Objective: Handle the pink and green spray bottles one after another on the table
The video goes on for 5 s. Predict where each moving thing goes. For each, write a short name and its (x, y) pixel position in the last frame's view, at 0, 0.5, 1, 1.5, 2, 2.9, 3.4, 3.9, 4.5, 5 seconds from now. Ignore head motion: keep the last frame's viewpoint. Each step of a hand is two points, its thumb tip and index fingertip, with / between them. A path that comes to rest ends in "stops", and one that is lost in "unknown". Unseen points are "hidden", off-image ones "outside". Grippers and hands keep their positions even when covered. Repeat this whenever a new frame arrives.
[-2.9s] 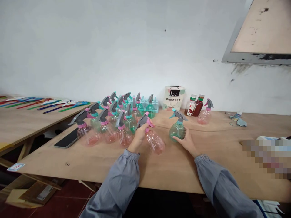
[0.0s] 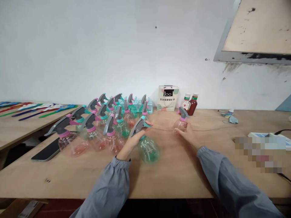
green spray bottle: (147, 145) (145, 151) (145, 148) (145, 146) (142, 139) (141, 132) stops
pink spray bottle: (182, 124) (172, 132) (171, 133) (170, 134) (170, 134) (169, 134) (170, 134) (168, 135) (166, 139) (165, 140)
left hand: (148, 130)/(149, 126) (143, 134)/(147, 131) (142, 132)/(143, 131) (144, 132)/(146, 131) (143, 129)/(145, 124) (144, 125)/(142, 124) (146, 126)/(144, 125) stops
right hand: (176, 128)/(183, 122) (167, 137)/(174, 127) unknown

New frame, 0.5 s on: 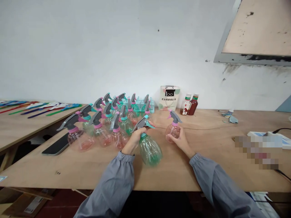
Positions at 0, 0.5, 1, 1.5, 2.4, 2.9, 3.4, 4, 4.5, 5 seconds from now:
green spray bottle: (149, 146) (149, 143) (149, 142) (145, 135) (144, 130) stops
pink spray bottle: (173, 130) (173, 130) (172, 131) (172, 131) (171, 131) (172, 131) (170, 131) (169, 134) (167, 135) (166, 135)
left hand: (147, 130)/(150, 128) (145, 128)/(146, 128) (147, 129)/(149, 128) (147, 126)/(148, 122) (147, 123)/(145, 122) (149, 123)/(146, 123) stops

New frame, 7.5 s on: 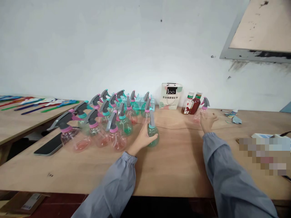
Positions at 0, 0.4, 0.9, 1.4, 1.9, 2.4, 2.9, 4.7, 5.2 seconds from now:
pink spray bottle: (148, 111) (148, 111) (148, 111) (149, 124) (145, 125) (141, 124) (145, 122) (143, 127) (152, 130)
green spray bottle: (152, 133) (165, 133) (172, 142) (171, 145) (168, 145) (160, 141) (167, 138) hidden (209, 120)
left hand: (157, 134)/(152, 122) (170, 145)/(163, 126) (150, 117)/(140, 108) (153, 128)/(148, 121) (150, 134)/(145, 125) (148, 141)/(142, 127) (149, 143)/(145, 125) (149, 144)/(144, 127) (159, 149)/(152, 130)
right hand: (201, 112)/(210, 113) (161, 129)/(163, 116) (170, 125)/(166, 121) (169, 129)/(163, 122) (168, 126)/(163, 120) (161, 125)/(157, 119) (169, 122)/(166, 117) unknown

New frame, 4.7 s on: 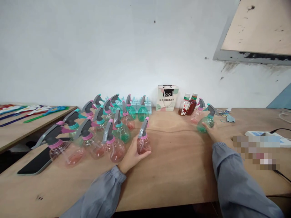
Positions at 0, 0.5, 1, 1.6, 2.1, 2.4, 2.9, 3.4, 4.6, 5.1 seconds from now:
pink spray bottle: (144, 141) (155, 143) (165, 144) (165, 148) (165, 150) (166, 149) (163, 147) (162, 145) (224, 139) (220, 131)
green spray bottle: (142, 110) (142, 110) (142, 110) (146, 115) (145, 139) stops
left hand: (149, 151)/(142, 133) (160, 155)/(151, 135) (148, 118)/(139, 112) (150, 115)/(143, 111) (151, 139)/(142, 133) stops

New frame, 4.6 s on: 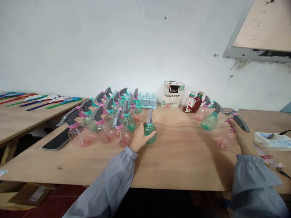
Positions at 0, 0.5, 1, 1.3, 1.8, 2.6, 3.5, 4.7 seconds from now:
pink spray bottle: (227, 134) (224, 128) stops
green spray bottle: (150, 130) (150, 130) (152, 130) (158, 133) (161, 134) (163, 133) (165, 134) (172, 128)
pink spray bottle: (122, 133) (122, 133) (122, 133) (122, 133) (122, 133) (143, 125) stops
left hand: (155, 131)/(148, 124) (155, 131)/(148, 124) (154, 133)/(150, 124) (162, 140)/(157, 127) (129, 130)/(116, 123) (148, 127)/(143, 120) stops
right hand: (229, 119)/(232, 116) (223, 118)/(227, 118) (235, 125)/(246, 124) (161, 129)/(164, 116) (156, 122)/(154, 116) (165, 118)/(160, 112) (166, 119)/(161, 115) (170, 113)/(167, 112)

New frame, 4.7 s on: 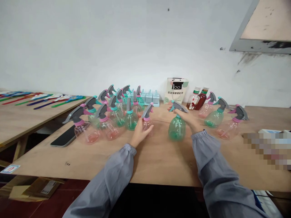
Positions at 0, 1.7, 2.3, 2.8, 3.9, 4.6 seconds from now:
green spray bottle: (177, 125) (192, 108) stops
pink spray bottle: (146, 122) (147, 124) (163, 132) (170, 131) (168, 131) (167, 131)
green spray bottle: (131, 117) (131, 117) (131, 117) (131, 117) (145, 122) (145, 122)
left hand: (152, 125)/(147, 119) (153, 127)/(148, 120) (166, 144)/(163, 125) (137, 121)/(124, 110) (147, 128)/(141, 117) (148, 128)/(141, 117)
right hand: (174, 110)/(171, 108) (185, 114)/(199, 112) (159, 121)/(162, 110) (166, 109)/(161, 108) (169, 114)/(167, 110) (167, 114)/(164, 110)

